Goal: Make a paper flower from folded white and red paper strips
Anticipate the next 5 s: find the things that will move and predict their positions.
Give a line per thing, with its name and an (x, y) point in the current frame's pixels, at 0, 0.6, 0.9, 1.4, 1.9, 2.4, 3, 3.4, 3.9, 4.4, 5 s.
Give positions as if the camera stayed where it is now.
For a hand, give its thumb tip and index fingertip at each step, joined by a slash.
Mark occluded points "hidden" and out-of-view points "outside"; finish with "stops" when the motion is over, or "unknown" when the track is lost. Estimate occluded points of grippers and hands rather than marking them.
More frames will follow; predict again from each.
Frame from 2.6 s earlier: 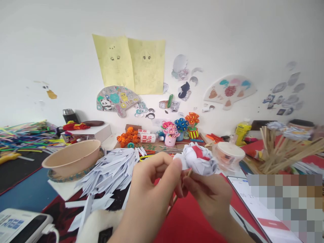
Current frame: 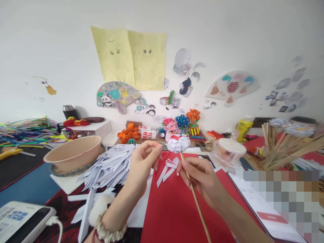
white and red paper flower on a wooden stick: (178, 144) (190, 137) (187, 138) (186, 141) (185, 142) (183, 143) (190, 142) (212, 152) (180, 147) (164, 145) (168, 150)
fanned bundle of folded red and white paper strips: (171, 166) (171, 166) (171, 166) (171, 166) (171, 166) (171, 166) (171, 166) (171, 166) (175, 165) (177, 164) (178, 166)
left hand: (163, 145)/(160, 151) (170, 149)/(166, 154) (179, 156)/(173, 162) (182, 159)/(177, 164) (184, 161)/(178, 166) (183, 162)/(177, 166) (183, 162)/(176, 167) (188, 168)/(183, 170) (183, 173)/(186, 178) (164, 160)/(159, 172) (164, 163)/(160, 168)
right hand: (181, 160)/(179, 174) (189, 154)/(183, 166) (188, 154)/(181, 163) (187, 155)/(179, 162) (188, 154)/(184, 166) (187, 155)/(181, 163) (187, 158)/(179, 166) (194, 162)/(189, 167) unknown

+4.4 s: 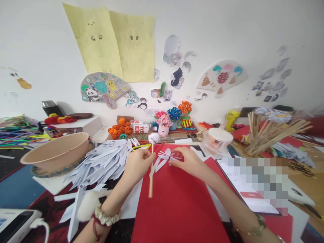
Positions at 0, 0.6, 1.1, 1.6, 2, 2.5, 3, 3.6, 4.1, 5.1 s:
white and red paper flower on a wooden stick: (153, 138) (158, 143) stops
fanned bundle of folded red and white paper strips: (169, 157) (170, 158) (169, 155) (169, 160) (170, 160) (169, 160) (181, 154) (167, 159) (168, 166) (171, 165)
left hand: (155, 154)/(150, 166) (155, 156)/(152, 162) (164, 154)/(164, 151) (162, 158)/(166, 158) (162, 159)/(166, 158) (162, 157)/(164, 159) (171, 156)/(171, 148) (163, 149)/(161, 158) (169, 155)/(164, 160) (173, 165)/(171, 159)
right hand: (170, 161)/(172, 154) (174, 162)/(174, 142) (172, 159)/(168, 144) (175, 162)/(168, 146) (175, 163)/(168, 146) (174, 164)/(167, 144) (178, 153)/(175, 146) (173, 159)/(163, 154) (172, 166)/(165, 163) (174, 161)/(167, 142)

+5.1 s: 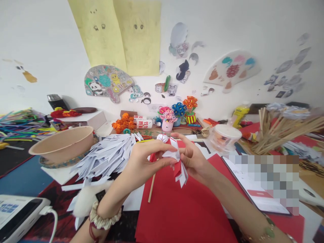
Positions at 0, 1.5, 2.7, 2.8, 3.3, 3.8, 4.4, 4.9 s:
fanned bundle of folded red and white paper strips: (176, 160) (175, 148) (174, 149) (174, 149) (174, 148) (174, 150) stops
left hand: (179, 160)/(176, 154) (168, 152)/(172, 146) (168, 153)/(174, 145) (168, 153)/(174, 146) (167, 143)/(168, 142) (172, 152)/(168, 155) (167, 155)/(168, 156) (171, 155)/(167, 160)
right hand: (180, 156)/(172, 137) (173, 156)/(181, 134) (174, 156)/(180, 140) (174, 157)/(182, 140) (176, 150)/(186, 133) (177, 147)/(174, 138) (176, 150)/(172, 140) (173, 152)/(169, 145)

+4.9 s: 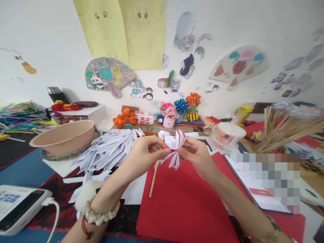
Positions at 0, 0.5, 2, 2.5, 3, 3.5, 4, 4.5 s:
fanned bundle of folded red and white paper strips: (176, 148) (176, 149) (178, 145) (182, 141) (185, 154) (181, 144) (179, 147) (177, 150)
left hand: (174, 151)/(169, 156) (171, 151)/(171, 155) (170, 149)/(170, 151) (172, 151)/(172, 154) (173, 162)/(172, 166) (172, 140)/(170, 146) (177, 146)/(173, 152) (173, 151)/(170, 155)
right hand: (176, 148)/(171, 142) (177, 147)/(170, 148) (179, 146)/(173, 144) (180, 145)/(173, 141) (183, 141)/(169, 144) (182, 142)/(182, 128) (177, 146)/(177, 131) (175, 149)/(174, 133)

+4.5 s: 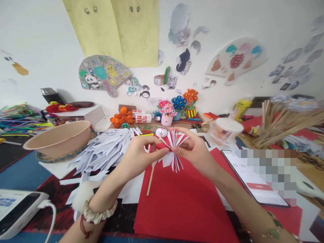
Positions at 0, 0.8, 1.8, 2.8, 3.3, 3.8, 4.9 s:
left hand: (169, 149)/(166, 154) (170, 149)/(165, 155) (165, 147)/(164, 153) (167, 146)/(168, 149) (171, 147)/(168, 152) (173, 152)/(170, 156) (178, 158)/(174, 160)
right hand: (170, 147)/(170, 131) (169, 148)/(171, 131) (169, 147)/(171, 131) (171, 148)/(172, 131) (173, 145)/(171, 131) (172, 145)/(165, 135) (172, 148)/(165, 139)

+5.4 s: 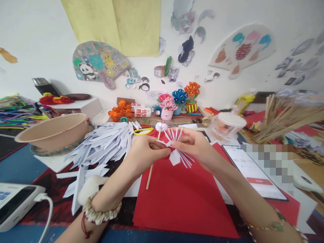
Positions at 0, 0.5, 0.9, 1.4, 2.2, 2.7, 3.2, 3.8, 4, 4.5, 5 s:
fanned bundle of folded red and white paper strips: (175, 146) (176, 145) (172, 144) (180, 141) (173, 140) (173, 142) (173, 144) (173, 143) (174, 143) (173, 142) (174, 137)
left hand: (174, 152)/(170, 156) (176, 153)/(171, 156) (168, 149)/(164, 154) (175, 145)/(173, 132) (173, 138)/(170, 146) (176, 139)/(175, 146) (179, 144)/(173, 150) (179, 143)/(173, 149) (180, 143)/(178, 147) (178, 141)/(175, 148) (165, 128)/(164, 125)
right hand: (168, 143)/(167, 134) (169, 142)/(169, 137) (167, 145)/(166, 129) (177, 135)/(169, 129) (175, 145)/(167, 140) (175, 148)/(169, 144) (174, 151)/(168, 148) (176, 148)/(171, 146) (175, 149)/(169, 147) (174, 149)/(168, 144) (173, 147)/(171, 142)

